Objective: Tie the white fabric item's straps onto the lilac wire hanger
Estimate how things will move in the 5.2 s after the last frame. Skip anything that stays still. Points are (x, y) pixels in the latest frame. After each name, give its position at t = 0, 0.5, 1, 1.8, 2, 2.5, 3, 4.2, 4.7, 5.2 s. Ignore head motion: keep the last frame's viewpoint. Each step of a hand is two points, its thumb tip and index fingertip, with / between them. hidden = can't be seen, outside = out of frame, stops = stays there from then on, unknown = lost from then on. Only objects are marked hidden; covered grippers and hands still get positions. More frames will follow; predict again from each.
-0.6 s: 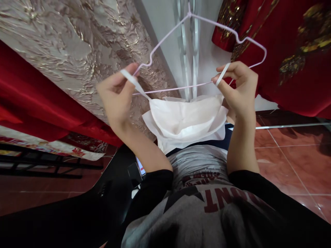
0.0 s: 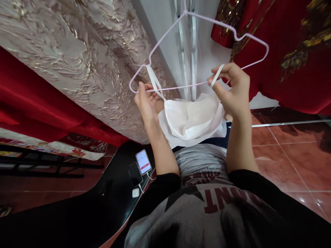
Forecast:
lilac wire hanger: (193, 55) (191, 53) (191, 52) (193, 55) (192, 56) (186, 54) (184, 54) (189, 53) stops
white fabric item with straps: (192, 120) (203, 117) (201, 116) (190, 121) (190, 122) (188, 122) (192, 120) (203, 121) (187, 123) (184, 122)
left hand: (135, 77)/(148, 87) (128, 81)/(148, 92) (128, 80)/(145, 92) (164, 87)/(170, 96) (126, 78)/(149, 87) (141, 85)/(153, 87) (136, 82)/(146, 90) (139, 82)/(149, 91) (139, 96)/(146, 88) (135, 72)/(135, 67)
right hand: (209, 81)/(211, 74) (247, 62)/(256, 48) (241, 47)/(250, 43) (197, 89)/(196, 89) (198, 86)/(198, 89) (195, 89)/(192, 86) (233, 72)/(230, 70) unknown

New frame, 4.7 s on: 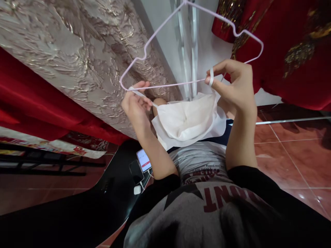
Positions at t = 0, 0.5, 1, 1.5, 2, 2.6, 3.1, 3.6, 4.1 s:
white fabric item with straps: (187, 121) (184, 120) (189, 122) (193, 119) (198, 114) (193, 118) (188, 117) (193, 119) (189, 118)
left hand: (139, 94)/(145, 86) (134, 70)/(134, 65) (143, 59)/(146, 68) (142, 81)/(148, 82) (140, 76)/(149, 85) (151, 81)/(157, 86) (108, 81)/(104, 68) (137, 81)/(145, 85) (135, 79)/(143, 87)
right hand: (202, 81)/(208, 81) (204, 81)/(210, 81) (201, 81)/(208, 80) (226, 66)/(237, 52) (223, 51)/(222, 43) (195, 88)/(194, 86) (198, 87)/(195, 85) (227, 67)/(226, 64) (227, 45)/(224, 36)

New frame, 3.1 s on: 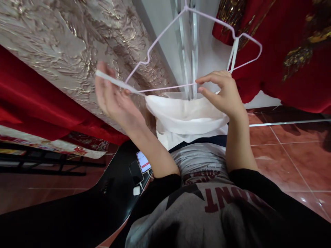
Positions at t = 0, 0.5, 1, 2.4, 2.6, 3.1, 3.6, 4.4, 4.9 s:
white fabric item with straps: (188, 118) (193, 120) (189, 119) (183, 123) (185, 122) (189, 122) (195, 118) stops
left hand: (109, 82)/(106, 69) (138, 82)/(146, 86) (136, 80)/(144, 88) (134, 90)/(120, 77) (144, 77)/(136, 65) (147, 74)/(145, 65) (148, 78)/(149, 82) (147, 85)/(145, 85) (147, 81)/(145, 85)
right hand: (198, 88)/(196, 86) (227, 68)/(226, 66) (227, 47)/(225, 38) (215, 75)/(216, 63) (212, 77)/(212, 67) (213, 77)/(213, 68) (244, 64)/(251, 54) (239, 53)/(246, 49) (224, 58)/(226, 32)

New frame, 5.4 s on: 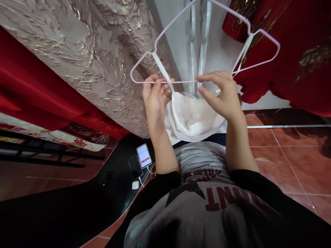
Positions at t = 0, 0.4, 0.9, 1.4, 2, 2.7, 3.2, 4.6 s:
white fabric item with straps: (195, 117) (193, 118) (193, 119) (193, 116) (202, 119) (187, 118) (191, 119) (199, 115)
left hand: (160, 77)/(163, 79) (133, 71)/(144, 73) (145, 74)/(152, 77) (146, 71)/(151, 78) (149, 78)/(155, 80) (142, 64)/(137, 54) (150, 55)/(152, 62) (157, 71)/(153, 78)
right hand: (196, 90)/(194, 84) (201, 86)/(198, 84) (209, 79)/(208, 73) (230, 51)/(232, 48) (222, 71)/(221, 64) (216, 75)/(220, 63) (216, 75)/(221, 63) (257, 49)/(274, 35)

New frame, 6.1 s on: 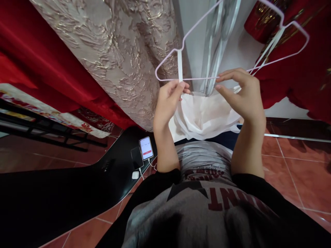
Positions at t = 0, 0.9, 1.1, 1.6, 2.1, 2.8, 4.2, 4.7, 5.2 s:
lilac wire hanger: (230, 43) (221, 38) (219, 39) (225, 39) (227, 39) (229, 42) (226, 42) (232, 40) (222, 46)
white fabric item with straps: (207, 116) (207, 116) (205, 115) (207, 113) (215, 117) (198, 115) (206, 115) (208, 114) (196, 113)
left hand: (187, 81)/(188, 86) (158, 60)/(170, 72) (159, 63)/(169, 73) (155, 59)/(167, 74) (162, 63)/(171, 75) (169, 59)/(166, 45) (146, 62)/(159, 74) (180, 82)/(182, 86) (150, 56)/(145, 50)
right hand: (215, 88)/(216, 85) (245, 74)/(245, 72) (255, 67)/(255, 65) (290, 27)/(283, 23) (279, 62)/(287, 47) (241, 65)/(239, 83) (273, 39)/(292, 30) (230, 86)/(224, 81) (228, 89)/(220, 80)

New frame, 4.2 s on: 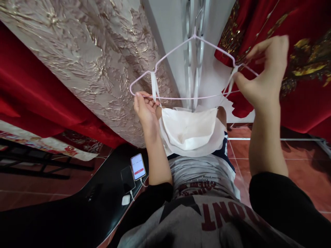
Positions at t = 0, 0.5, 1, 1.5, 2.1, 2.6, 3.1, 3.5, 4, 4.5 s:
lilac wire hanger: (195, 73) (201, 70) (195, 74) (188, 75) (186, 73) (189, 70) (189, 71) (204, 67) (203, 69) (199, 69)
white fabric item with straps: (189, 130) (192, 128) (182, 128) (188, 128) (205, 121) (193, 124) (186, 121) (189, 120) (191, 125) (184, 128)
left hand: (132, 89)/(145, 97) (164, 103)/(166, 106) (136, 84)/(131, 79) (138, 82)/(146, 90) (136, 82)/(144, 87) (138, 81)/(146, 89) (139, 79)/(147, 88) (146, 99)/(141, 92) (151, 89)/(145, 70) (146, 96)/(139, 81)
right hand: (228, 71)/(237, 66) (207, 103)/(201, 99) (206, 106)/(198, 99) (223, 91)/(220, 89) (275, 54)/(281, 47) (241, 72)/(236, 74) (232, 91)/(242, 76) (215, 96)/(217, 94) (218, 96)/(215, 94) (214, 95)/(212, 98)

